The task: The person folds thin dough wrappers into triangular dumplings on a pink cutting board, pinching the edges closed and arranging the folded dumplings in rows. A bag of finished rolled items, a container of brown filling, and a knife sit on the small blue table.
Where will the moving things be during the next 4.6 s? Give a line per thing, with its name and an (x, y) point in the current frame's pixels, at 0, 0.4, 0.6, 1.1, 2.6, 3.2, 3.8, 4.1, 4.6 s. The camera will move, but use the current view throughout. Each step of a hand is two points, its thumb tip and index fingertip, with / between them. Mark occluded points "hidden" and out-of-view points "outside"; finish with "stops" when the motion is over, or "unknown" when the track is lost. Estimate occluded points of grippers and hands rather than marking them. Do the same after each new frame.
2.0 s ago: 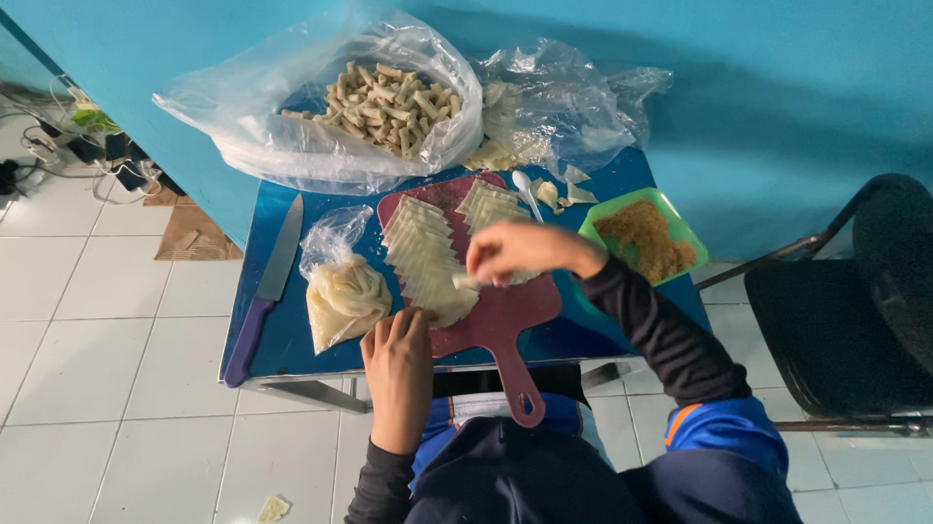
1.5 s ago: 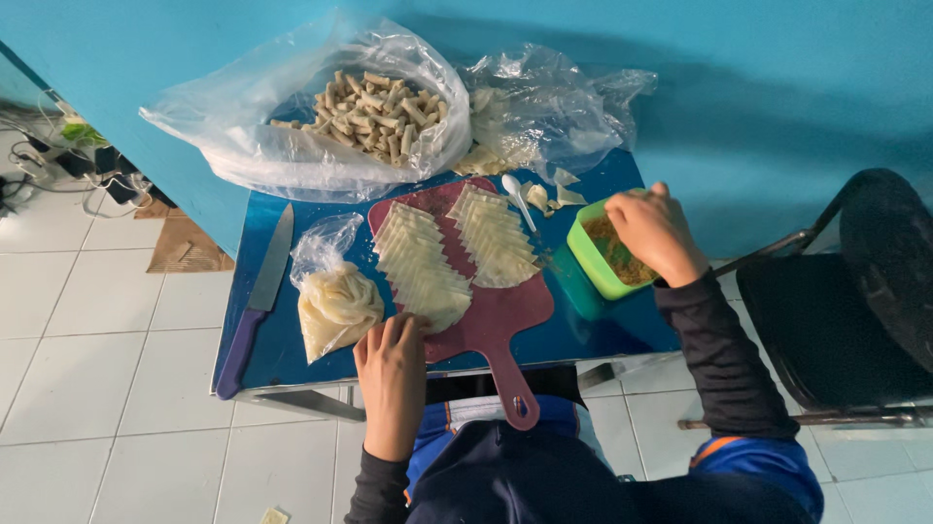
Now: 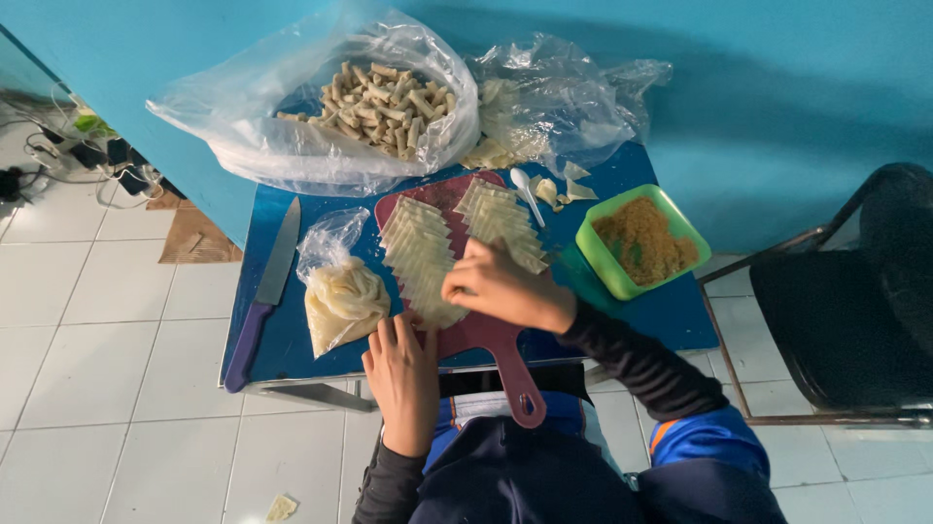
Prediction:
left hand: (430, 329)/(412, 320) (440, 327)/(413, 316) (436, 323)/(411, 317) (435, 325)/(411, 325) (446, 315)/(440, 304) (442, 316)/(437, 304) (437, 315)/(433, 311) (446, 322)/(431, 310) (437, 304)/(431, 300)
right hand: (449, 303)/(450, 297) (448, 322)/(438, 308) (454, 316)/(442, 307) (454, 310)/(444, 305) (471, 297)/(478, 291) (472, 320)/(461, 306) (461, 328)/(458, 304) (454, 311)/(451, 299) (452, 304)/(449, 293)

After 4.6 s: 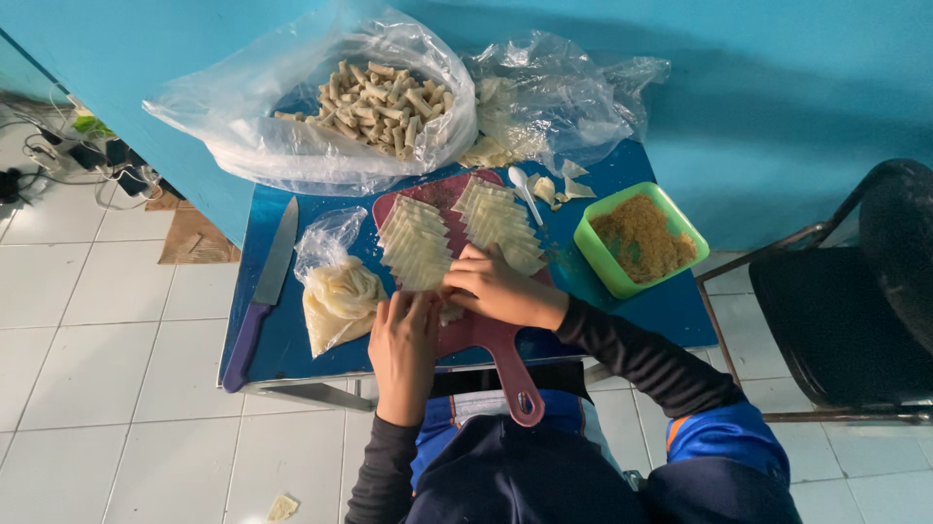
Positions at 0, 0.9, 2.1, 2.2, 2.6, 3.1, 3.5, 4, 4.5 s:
thin dough wrapper: (448, 309) (446, 307) (432, 287) (435, 290) (436, 284) (433, 279) (435, 273) (433, 264) hidden
left hand: (435, 304)/(429, 299) (434, 302)/(428, 301) (426, 298)/(425, 284) (430, 300)/(425, 287) (423, 299)/(425, 280) (421, 297)/(420, 268) (430, 298)/(409, 264) (429, 298)/(400, 267) (428, 299)/(402, 269)
right hand: (450, 303)/(447, 293) (448, 297)/(448, 288) (450, 288)/(439, 276) (453, 294)/(441, 281) (450, 288)/(438, 275) (451, 288)/(436, 273) (449, 275)/(441, 264) (453, 268)/(446, 257) (458, 157)/(445, 140)

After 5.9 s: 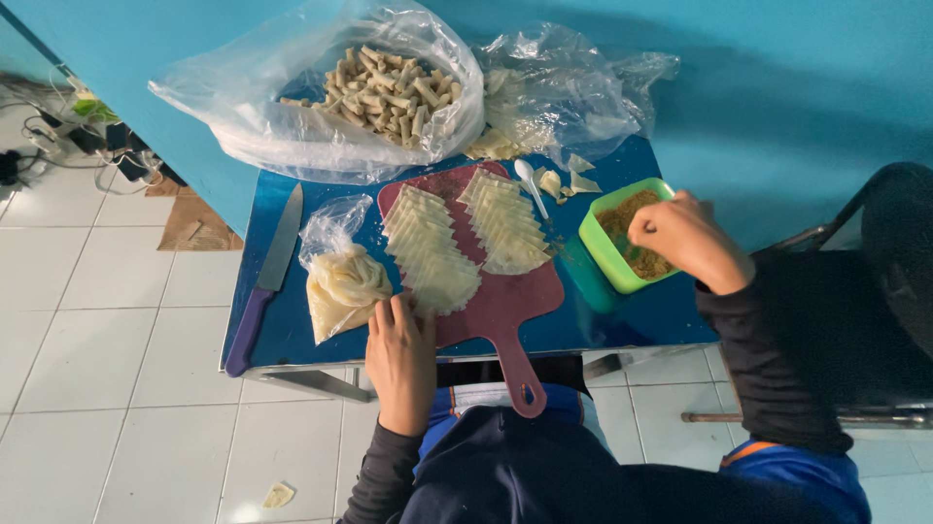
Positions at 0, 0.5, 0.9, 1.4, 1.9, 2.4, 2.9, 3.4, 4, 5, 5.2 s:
left hand: (428, 309)/(410, 300) (436, 312)/(412, 305) (441, 308)/(413, 302) (434, 312)/(410, 309) (435, 302)/(421, 297) (446, 299)/(440, 294) (444, 296)/(434, 289) (442, 315)/(438, 305) (431, 298)/(431, 288) stops
right hand: (627, 232)/(633, 237) (448, 279)/(451, 276) (449, 300)/(445, 292) (454, 298)/(444, 291) (457, 285)/(462, 279) (470, 283)/(476, 277) (464, 296)/(457, 284) (473, 306)/(454, 295) (452, 288)/(449, 279) stops

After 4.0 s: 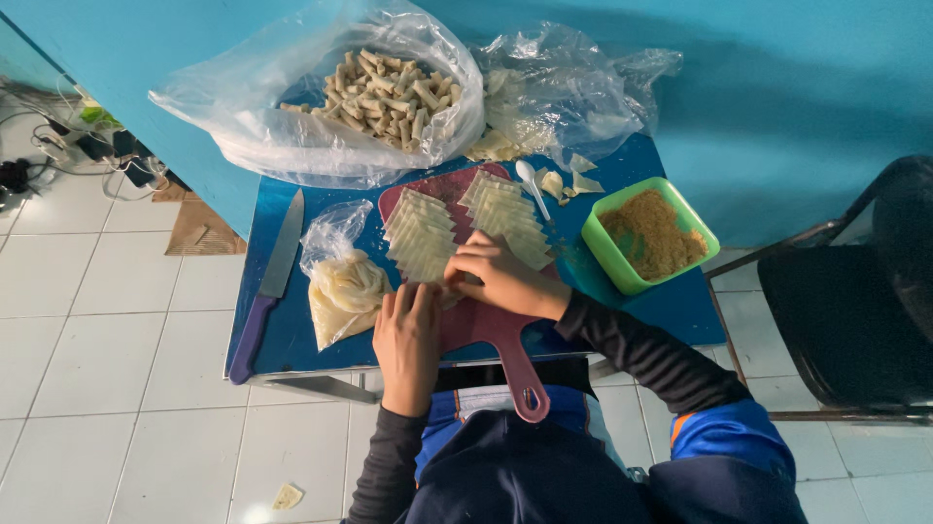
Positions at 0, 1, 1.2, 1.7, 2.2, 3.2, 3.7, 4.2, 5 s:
thin dough wrapper: (448, 295) (447, 292) (447, 293) (446, 291) (436, 272) (436, 255) hidden hidden hidden
left hand: (434, 301)/(433, 291) (441, 304)/(439, 289) (437, 301)/(435, 289) (434, 297)/(431, 289) (428, 286)/(423, 277) (434, 323)/(437, 296) (440, 326)/(438, 296) (431, 334)/(439, 291) (420, 309)/(410, 290)
right hand: (456, 290)/(452, 282) (458, 293)/(450, 281) (455, 289)/(451, 279) (460, 292)/(455, 277) (449, 273)/(443, 262) (442, 260)/(442, 250) (483, 160)/(480, 128) (650, 245)/(638, 235) (629, 239)/(629, 239)

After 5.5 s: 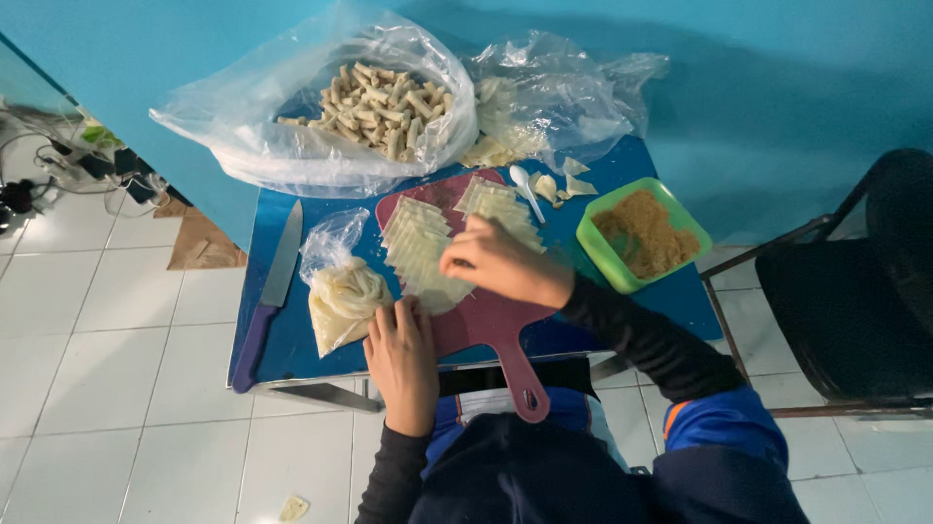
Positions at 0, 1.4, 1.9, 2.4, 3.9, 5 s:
left hand: (423, 312)/(412, 302) (432, 308)/(414, 313) (434, 300)/(422, 284) (445, 298)/(439, 284) (443, 300)/(435, 296) (447, 303)/(437, 293)
right hand: (448, 273)/(450, 273) (458, 290)/(443, 285) (474, 277)/(478, 272) (472, 276)/(476, 270) (476, 287)/(476, 273) (467, 299)/(462, 289)

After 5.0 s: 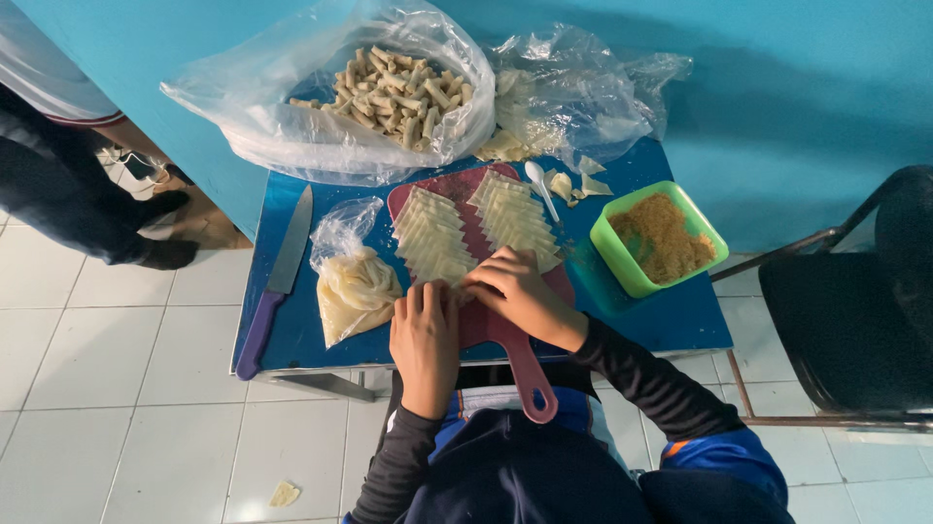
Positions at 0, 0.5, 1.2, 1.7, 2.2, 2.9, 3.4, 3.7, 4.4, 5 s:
thin dough wrapper: (461, 293) (457, 295) (456, 290) (449, 284) (454, 285) (450, 276) (447, 274) (445, 264) (436, 256) (444, 101)
left hand: (452, 297)/(442, 286) (445, 298)/(440, 288) (441, 302)/(441, 293) (446, 288)/(436, 282) (441, 286)/(441, 282) (438, 283)/(436, 264) (437, 284)/(434, 267) (431, 278)/(431, 265) (431, 311)/(434, 276) (438, 316)/(440, 282)
right hand: (472, 294)/(468, 283) (481, 301)/(461, 288) (477, 298)/(468, 287) (459, 284)/(456, 277) (468, 286)/(463, 278) (461, 278)/(457, 267) (457, 276)/(452, 264) (456, 267)/(448, 254) (454, 263)/(441, 248) (500, 143)/(498, 119)

